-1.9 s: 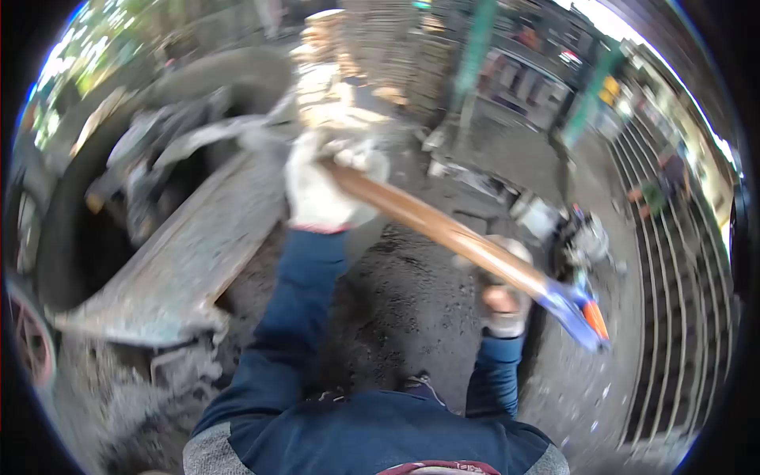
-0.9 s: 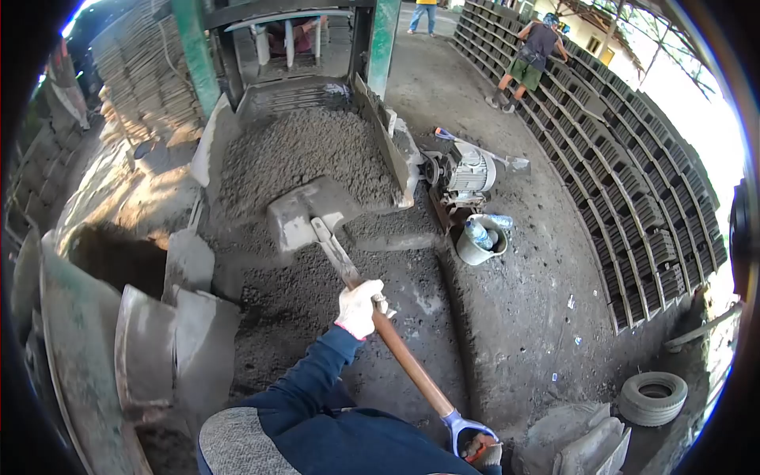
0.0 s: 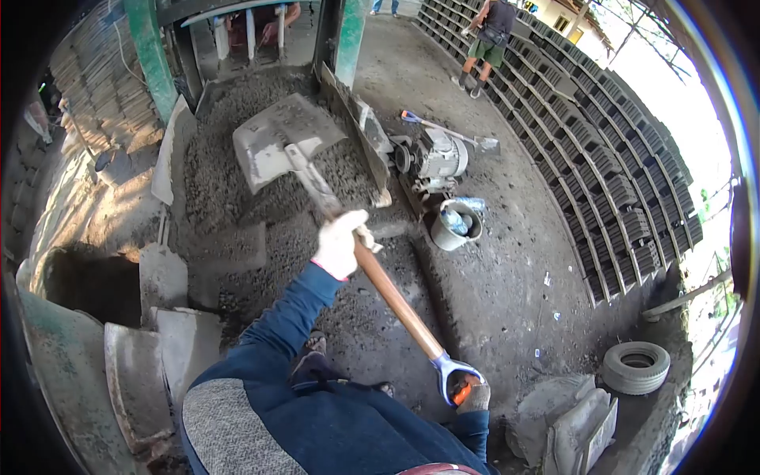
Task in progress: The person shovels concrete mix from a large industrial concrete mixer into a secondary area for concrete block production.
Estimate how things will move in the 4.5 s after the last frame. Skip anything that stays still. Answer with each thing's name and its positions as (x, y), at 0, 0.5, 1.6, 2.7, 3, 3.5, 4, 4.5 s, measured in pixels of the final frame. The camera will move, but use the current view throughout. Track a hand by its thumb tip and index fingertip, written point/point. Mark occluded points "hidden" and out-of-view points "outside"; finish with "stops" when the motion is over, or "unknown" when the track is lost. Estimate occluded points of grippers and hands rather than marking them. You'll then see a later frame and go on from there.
shovel with wooden shaft and blue D-grip: (360, 255) (415, 313) (428, 327) (342, 217) (308, 178) (361, 316) (306, 447) outside
left hand: (360, 213)/(360, 222) (430, 295)/(426, 296) (450, 322)/(451, 328) (293, 206)/(354, 201) (275, 146)/(286, 151) (355, 321)/(358, 319) (268, 418)/(275, 417) (208, 460)/(209, 456)
right hand: (468, 375)/(467, 377) (499, 425)/(496, 429) (510, 423)/(508, 422) unknown

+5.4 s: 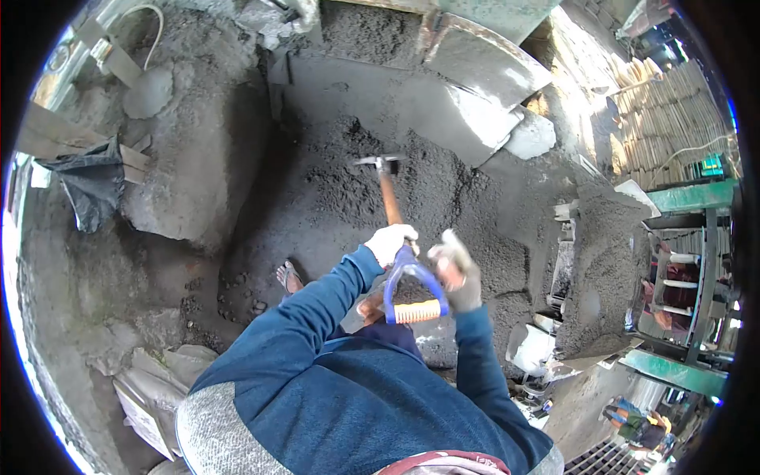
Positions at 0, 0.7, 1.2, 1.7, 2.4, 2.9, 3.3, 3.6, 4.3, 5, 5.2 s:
shovel with wooden shaft and blue D-grip: (391, 208) (298, 217) (276, 278) (331, 233) (530, 196) (334, 184) (257, 266) (291, 204) (386, 197) (287, 252) (276, 273)
left hand: (411, 232)/(414, 237) (215, 262)/(220, 265) (216, 324)/(221, 329) (248, 289)/(259, 300) (401, 213)/(394, 194) (223, 232)/(228, 244) (198, 335)/(208, 336) (235, 257)/(244, 263) (258, 207)/(260, 219) (193, 292)/(194, 308) (196, 313)/(202, 320)
right hand: (439, 261)/(446, 238) (321, 202)/(322, 206) (272, 269)/(272, 271) (323, 234)/(326, 235) (567, 194)/(561, 193) (338, 167)/(339, 173) (246, 272)/(248, 273) (289, 203)/(291, 204) (392, 188)/(388, 193) (277, 247)/(277, 251) (264, 271)/(265, 273)

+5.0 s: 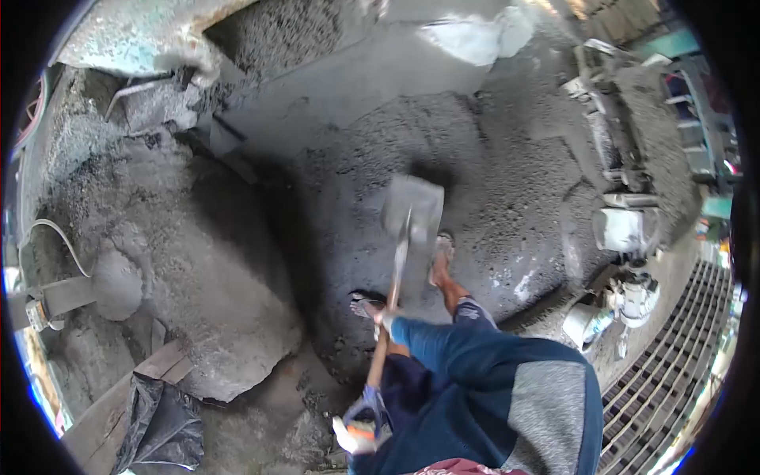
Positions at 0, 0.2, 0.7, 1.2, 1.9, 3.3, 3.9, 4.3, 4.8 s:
shovel with wooden shaft and blue D-grip: (388, 315) (381, 331) (425, 254) (550, 178) (667, 188) (631, 107) (642, 224) (677, 124) hidden
curved metal mixer hatch door: outside outside outside outside outside outside outside (421, 26) hidden
left hand: (335, 419)/(350, 432) (346, 425)/(354, 424) (376, 341)/(391, 349) (367, 311)/(391, 310) (568, 275)/(567, 266) (631, 62)/(629, 70) (672, 205)/(672, 213) (698, 90)/(692, 88) unknown
right hand: (372, 314)/(376, 320) (369, 337)/(372, 338) (415, 251)/(416, 251) (553, 164)/(556, 173) (659, 172)/(658, 177) (630, 262)/(628, 251) (630, 354)/(629, 331) (642, 301)/(655, 286) (712, 139)/(705, 126)

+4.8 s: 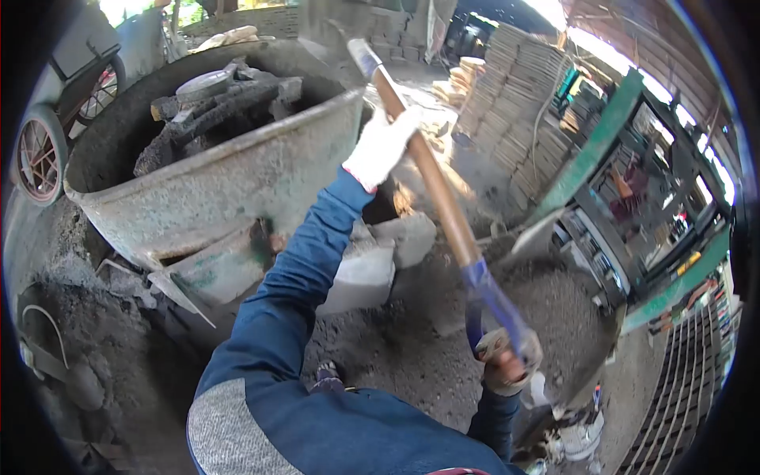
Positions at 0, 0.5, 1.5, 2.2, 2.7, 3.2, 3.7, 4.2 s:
shovel with wooden shaft and blue D-grip: (416, 145) (338, 44) (301, 29) (297, 37) (314, 32) (329, 39) (330, 25) (284, 48)
left hand: (416, 114)/(405, 108) (252, 112)/(242, 100) (260, 92)/(249, 91) (265, 113)/(249, 110) (254, 114)/(242, 105) (253, 109)/(243, 105) (253, 108)/(241, 108) (253, 109)/(244, 111)
right hand: (501, 356)/(506, 338) (385, 54)/(395, 62) (306, 20)/(312, 17) (301, 19)/(303, 19) outside outside outside (293, 14)/(291, 12)

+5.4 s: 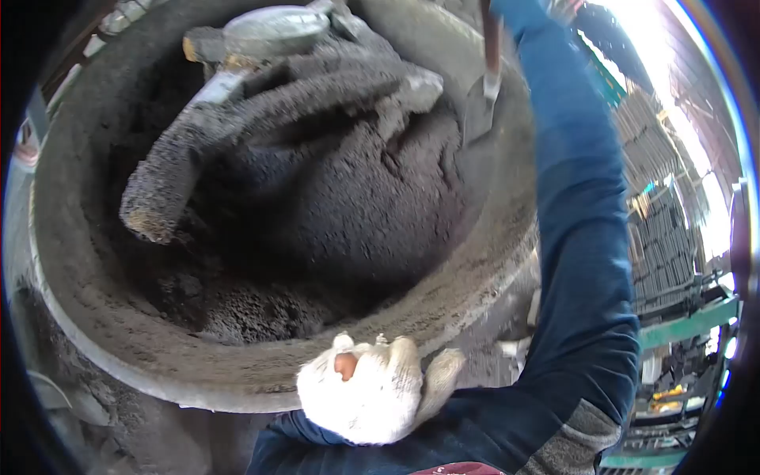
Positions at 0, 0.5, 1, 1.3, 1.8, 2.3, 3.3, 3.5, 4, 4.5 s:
shovel with wooden shaft and blue D-grip: hidden (548, 104) hidden hidden outside outside outside outside outside outside
curved metal mixer hatch door: (250, 396) (250, 396) (250, 396) (250, 396) (276, 390) (338, 408) (385, 393) stops

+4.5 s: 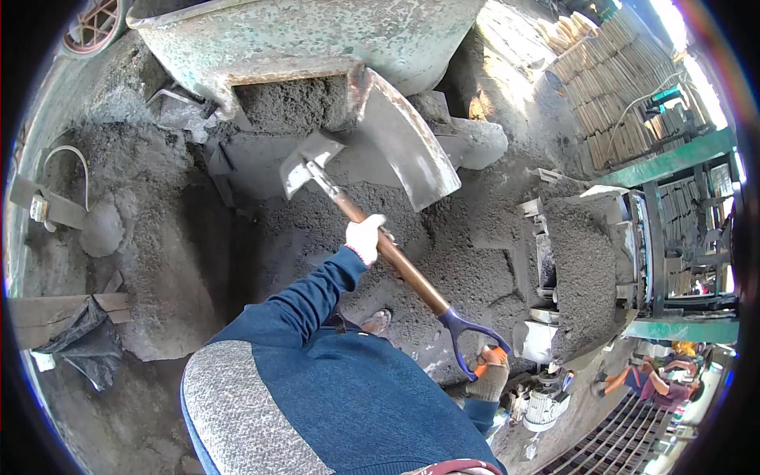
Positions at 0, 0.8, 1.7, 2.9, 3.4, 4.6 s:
shovel with wooden shaft and blue D-grip: (382, 243) (379, 257) (409, 257) (379, 235) stops
left hand: (382, 217)/(380, 221) (373, 231)/(372, 235) (389, 231)/(386, 241) (358, 139)/(343, 128) (351, 141)/(349, 132) (306, 150)/(300, 132)
right hand: (486, 348)/(489, 350) (489, 346)/(493, 346) (497, 344)/(502, 343) (416, 291)/(424, 296) (417, 284)/(425, 287) (428, 291)/(433, 288)

